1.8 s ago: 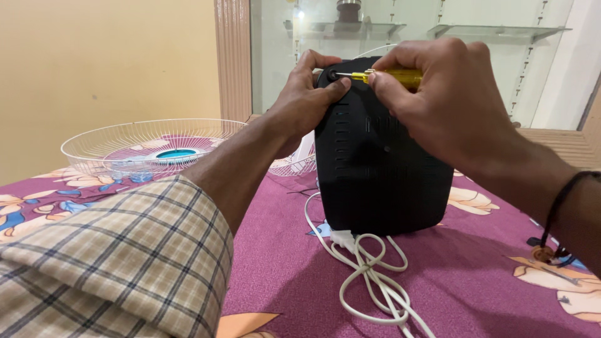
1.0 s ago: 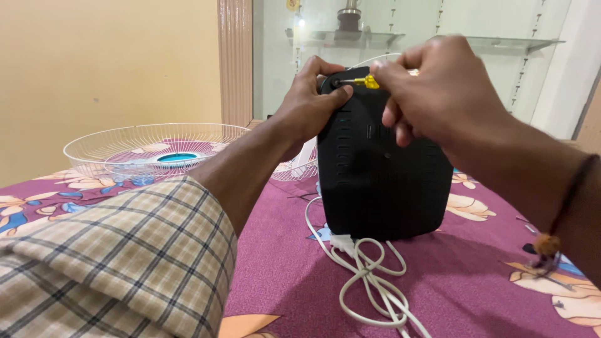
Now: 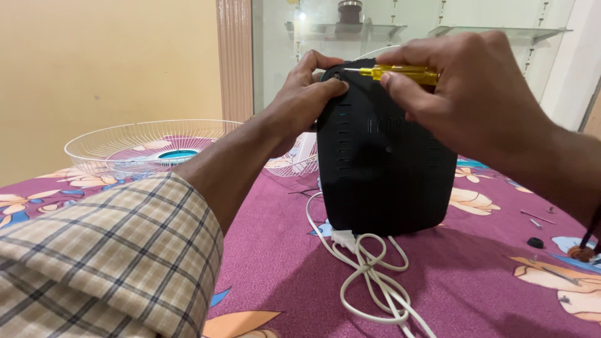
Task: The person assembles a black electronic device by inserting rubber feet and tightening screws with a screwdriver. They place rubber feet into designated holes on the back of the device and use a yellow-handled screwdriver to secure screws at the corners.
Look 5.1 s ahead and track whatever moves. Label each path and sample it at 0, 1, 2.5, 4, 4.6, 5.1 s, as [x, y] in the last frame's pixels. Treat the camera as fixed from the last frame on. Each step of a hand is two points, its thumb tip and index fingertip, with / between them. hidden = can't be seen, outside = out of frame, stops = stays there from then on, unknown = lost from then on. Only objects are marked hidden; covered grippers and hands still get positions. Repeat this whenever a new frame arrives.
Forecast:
yellow-handled screwdriver: [394, 72] [376, 80] [371, 60] [345, 78] [383, 75] [375, 80]
left hand: [344, 86]/[339, 67] [343, 84]/[339, 66] [360, 90]/[347, 65] [355, 95]/[338, 70] [357, 93]/[346, 68] [345, 79]/[344, 68]
right hand: [390, 77]/[381, 59] [385, 76]/[375, 73] [363, 72]/[366, 52] [358, 75]/[361, 86] [371, 83]/[370, 64] [358, 84]/[360, 68]

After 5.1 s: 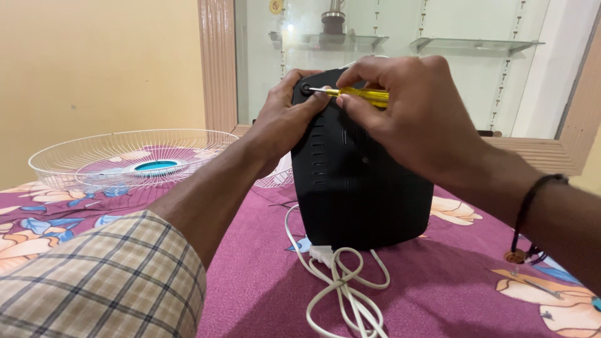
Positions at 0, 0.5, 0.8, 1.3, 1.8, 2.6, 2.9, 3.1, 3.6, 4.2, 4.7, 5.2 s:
yellow-handled screwdriver: [355, 94] [328, 84] [320, 82] [342, 99] [365, 106] [324, 95] [320, 97] [317, 98] [306, 99] [308, 100] [327, 96] [348, 99]
table fan with black base: [362, 160] [364, 158] [365, 159] [360, 160] [334, 159] [339, 160] [338, 161] [340, 162] [339, 161] [339, 163] [339, 164] [339, 156]
left hand: [328, 91]/[327, 80] [330, 89]/[328, 82] [332, 89]/[328, 84] [326, 94]/[324, 82] [303, 101]/[290, 82] [303, 95]/[291, 78] [303, 100]/[292, 87] [304, 101]/[293, 88] [304, 101]/[293, 89] [319, 138]/[313, 131] [325, 220]/[320, 185] [305, 211]/[302, 192]
right hand: [338, 98]/[340, 82] [339, 81]/[343, 74] [325, 67]/[334, 64] [345, 86]/[351, 103] [372, 119]/[368, 105] [315, 99]/[316, 87] [312, 96]/[313, 89] [308, 97]/[313, 94] [308, 94]/[311, 95] [307, 89]/[306, 86] [327, 112]/[321, 94] [339, 97]/[352, 88]

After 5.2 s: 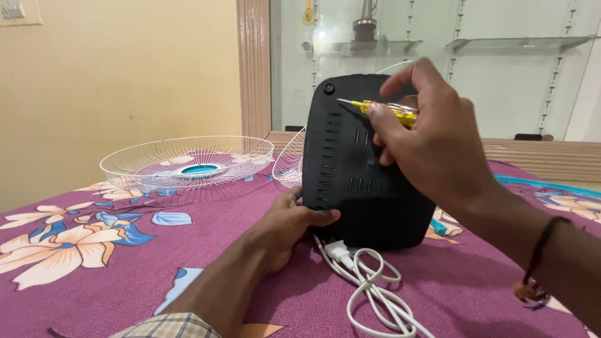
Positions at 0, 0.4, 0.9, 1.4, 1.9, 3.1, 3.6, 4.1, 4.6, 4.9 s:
yellow-handled screwdriver: [381, 109] [382, 92] [380, 91] [378, 90] [365, 81] [383, 71] [390, 92] [387, 92] [377, 83] [374, 75]
table fan with black base: [371, 162] [378, 167] [378, 166] [377, 166] [376, 166] [385, 165] stops
left hand: [338, 215]/[334, 197] [303, 168]/[335, 192] [305, 168]/[335, 189] [333, 180]/[330, 178] [346, 184]/[331, 179] [358, 189]/[335, 168] stops
right hand: [373, 108]/[385, 98] [376, 91]/[380, 88] [372, 91]/[374, 88] [371, 95]/[373, 80] [364, 83]/[362, 71] [380, 48]/[389, 60] [387, 95]/[380, 78] [389, 89]/[386, 91] [375, 73]/[382, 78] [369, 64]/[377, 72]

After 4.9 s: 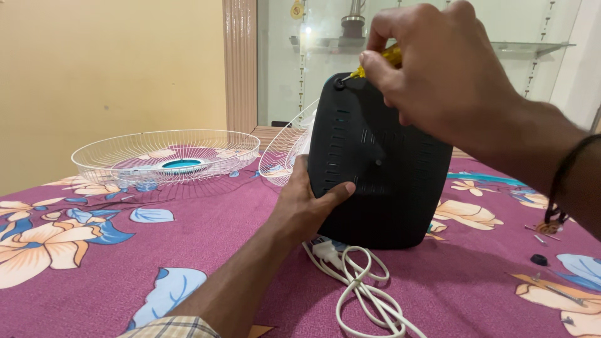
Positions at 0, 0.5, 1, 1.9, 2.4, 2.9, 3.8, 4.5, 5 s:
yellow-handled screwdriver: [368, 68] [369, 67] [353, 66] [381, 74] [391, 70] [388, 77] [376, 52] [372, 65] [390, 74]
right hand: [363, 56]/[370, 65] [356, 74]/[370, 64] [334, 74]/[355, 61] [393, 45]/[388, 73] [388, 75]/[384, 63] [388, 86]/[378, 69] [380, 58]/[375, 49] [371, 70]/[375, 69] [397, 82]/[380, 62]

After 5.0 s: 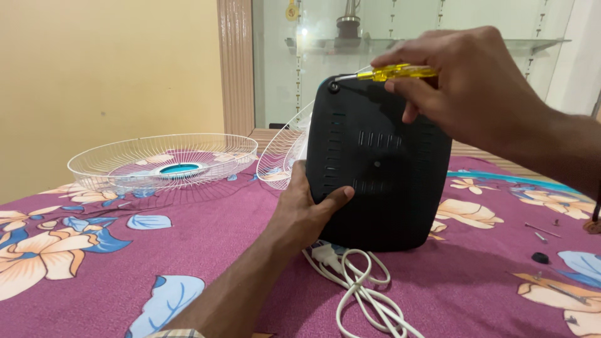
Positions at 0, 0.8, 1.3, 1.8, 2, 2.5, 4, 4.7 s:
yellow-handled screwdriver: [387, 73] [385, 64] [377, 57] [366, 55] [365, 50] [358, 59] [375, 59] [359, 42]
left hand: [351, 189]/[323, 167] [351, 188]/[320, 168] [353, 169]/[318, 150] [354, 111]/[331, 94] [355, 109]/[331, 91] [356, 113]/[332, 95] stops
right hand: [393, 82]/[377, 62] [395, 66]/[376, 58] [384, 61]/[364, 53] [371, 58]/[355, 46] [384, 54]/[370, 47] [363, 62]/[368, 58] [381, 64]/[375, 56] [365, 61]/[363, 41]

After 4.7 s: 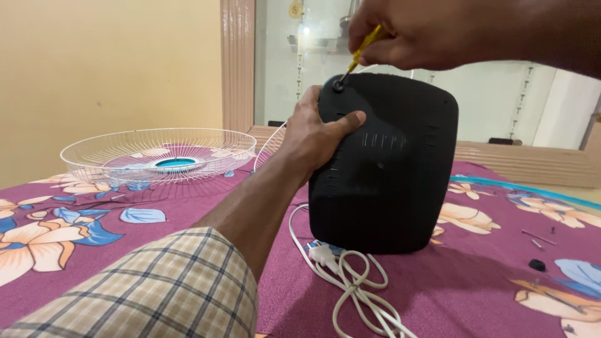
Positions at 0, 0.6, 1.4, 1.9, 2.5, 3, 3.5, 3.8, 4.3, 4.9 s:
yellow-handled screwdriver: [364, 45] [362, 51] [377, 80] [386, 84] [379, 87] [378, 89] [358, 75] [350, 75] [359, 83] [374, 90]
right hand: [370, 64]/[369, 45] [363, 54]/[371, 50] [387, 70]/[389, 84] [387, 89]/[379, 76] [384, 87]/[378, 85] [381, 91]/[382, 81] [366, 71]/[368, 63] [362, 66]/[372, 62] [373, 78]/[385, 92] [379, 80]/[386, 102]

